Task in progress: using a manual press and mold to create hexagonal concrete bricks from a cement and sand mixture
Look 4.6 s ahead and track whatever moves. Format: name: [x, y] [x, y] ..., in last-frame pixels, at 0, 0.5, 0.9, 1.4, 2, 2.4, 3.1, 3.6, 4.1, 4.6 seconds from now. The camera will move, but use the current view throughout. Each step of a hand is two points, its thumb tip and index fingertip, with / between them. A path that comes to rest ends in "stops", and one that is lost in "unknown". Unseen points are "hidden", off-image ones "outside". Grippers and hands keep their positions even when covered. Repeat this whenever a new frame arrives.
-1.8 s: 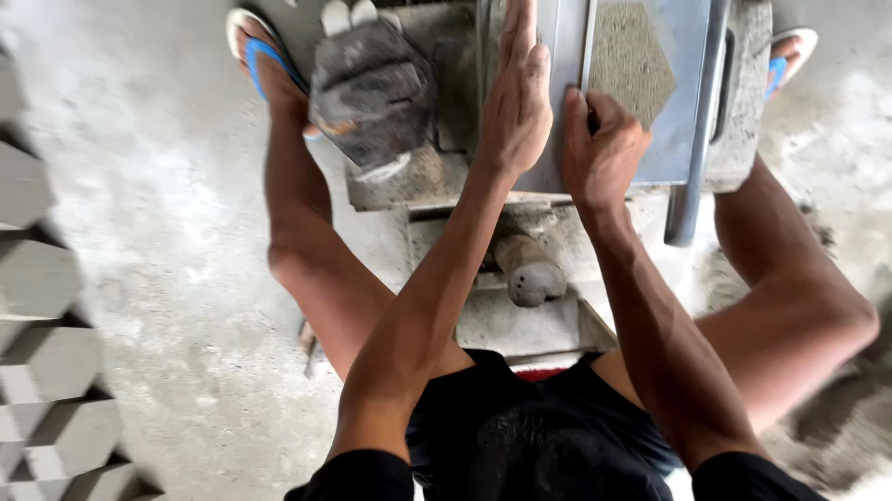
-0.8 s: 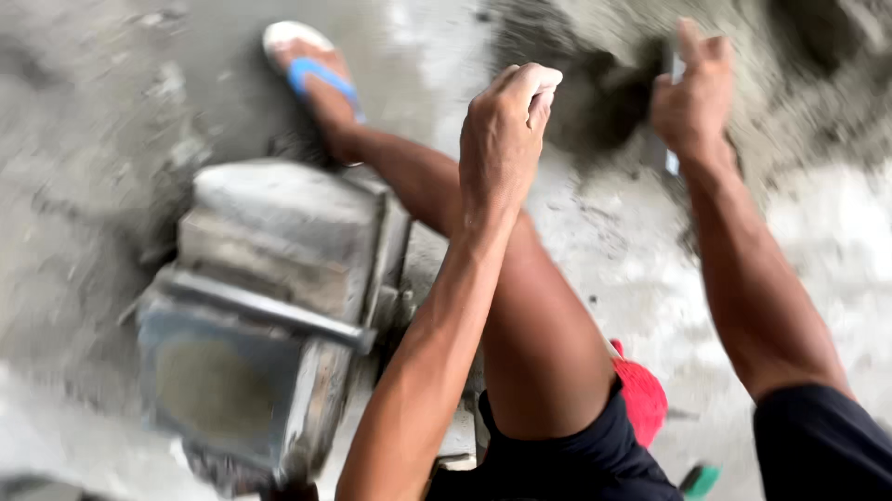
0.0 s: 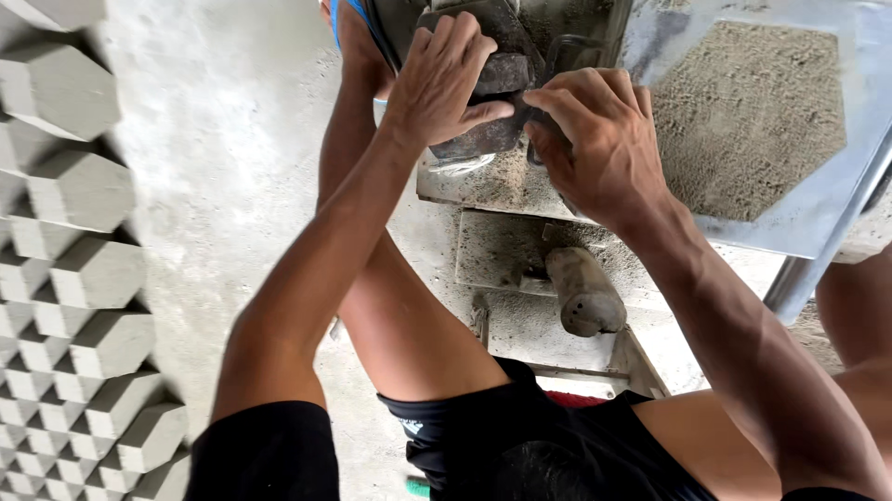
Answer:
dark hexagonal press plate with handle: [481, 81] [496, 63] [779, 132] [745, 134] [769, 125] [744, 137] [729, 124] [731, 124] [741, 119] [741, 119]
steel pipe: [840, 216] [840, 216] [887, 189] outside hidden outside outside outside outside hidden
square steel mold with hexagonal cavity: [746, 122] [746, 122] [746, 122] [746, 122] [746, 122] [746, 122] [746, 122] [746, 122] [715, 120] [722, 113]
left hand: [516, 107]/[481, 48] [539, 82]/[489, 41] [786, 185]/[772, 118] [761, 177]/[759, 111] [712, 213]/[722, 59] [694, 218]/[705, 77] [688, 218]/[696, 65] [682, 225]/[693, 76] [572, 24]/[552, 41] [567, 21]/[542, 51]
right hand: [532, 123]/[535, 100] outside [884, 210]/[874, 201] [870, 235]/outside outside [790, 238]/[806, 214] [769, 221]/[757, 233] [770, 217]/[731, 235] outside outside

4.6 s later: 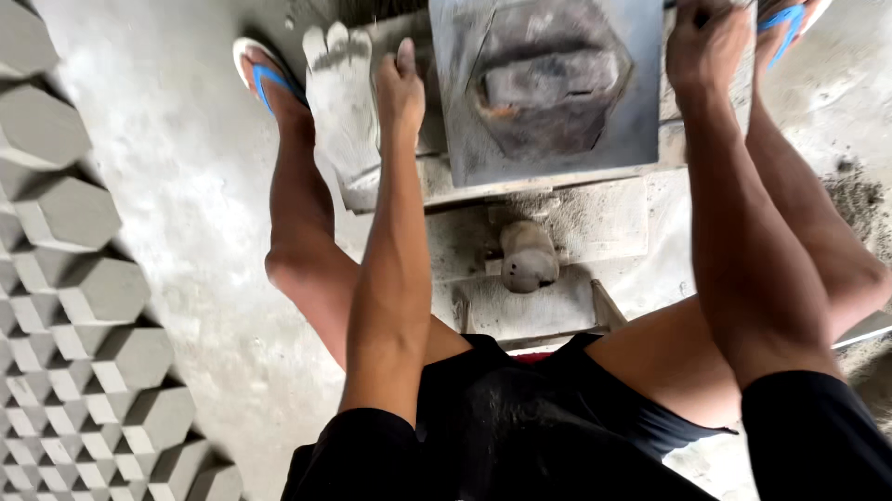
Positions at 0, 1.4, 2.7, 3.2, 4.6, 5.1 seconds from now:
dark hexagonal press plate with handle: [548, 79] [548, 79] [456, 213] [360, 112] hidden hidden
square steel mold with hexagonal cavity: [546, 81] [542, 269] [443, 315] [443, 315] hidden hidden
hexagonal concrete brick: hidden [549, 287] [549, 287] [549, 287] hidden outside
left hand: [403, 50]/[403, 77] [445, 248]/[453, 255] [450, 257]/[434, 205] [359, 145]/[315, 100] unknown
right hand: [695, 7]/[710, 19] [641, 250]/[619, 259] [459, 246]/[434, 221] [404, 127]/[378, 108] outside outside

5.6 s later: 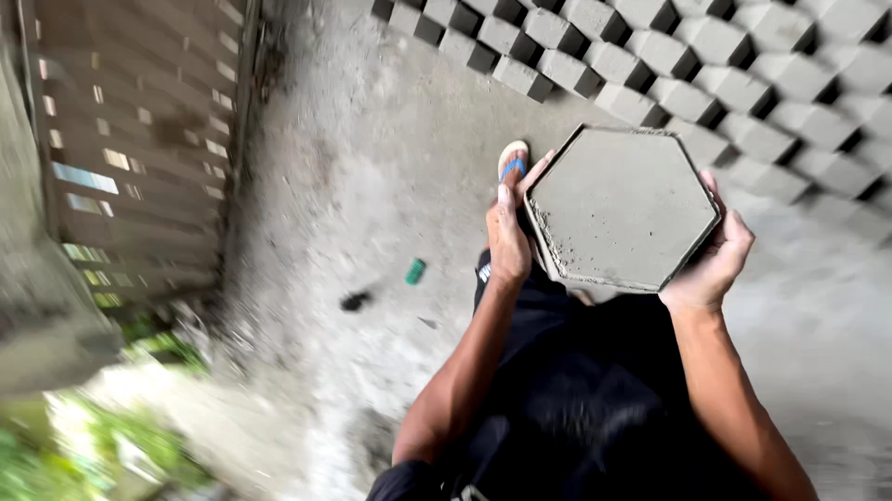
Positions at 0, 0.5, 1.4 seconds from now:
hexagonal concrete brick: [620, 209] [578, 116] [585, 120]
left hand: [504, 187]/[545, 162] [533, 125]/[537, 126] [559, 106]/[559, 121]
right hand: [733, 212]/[701, 174] [611, 141]/[602, 133] [628, 139]/[625, 146]

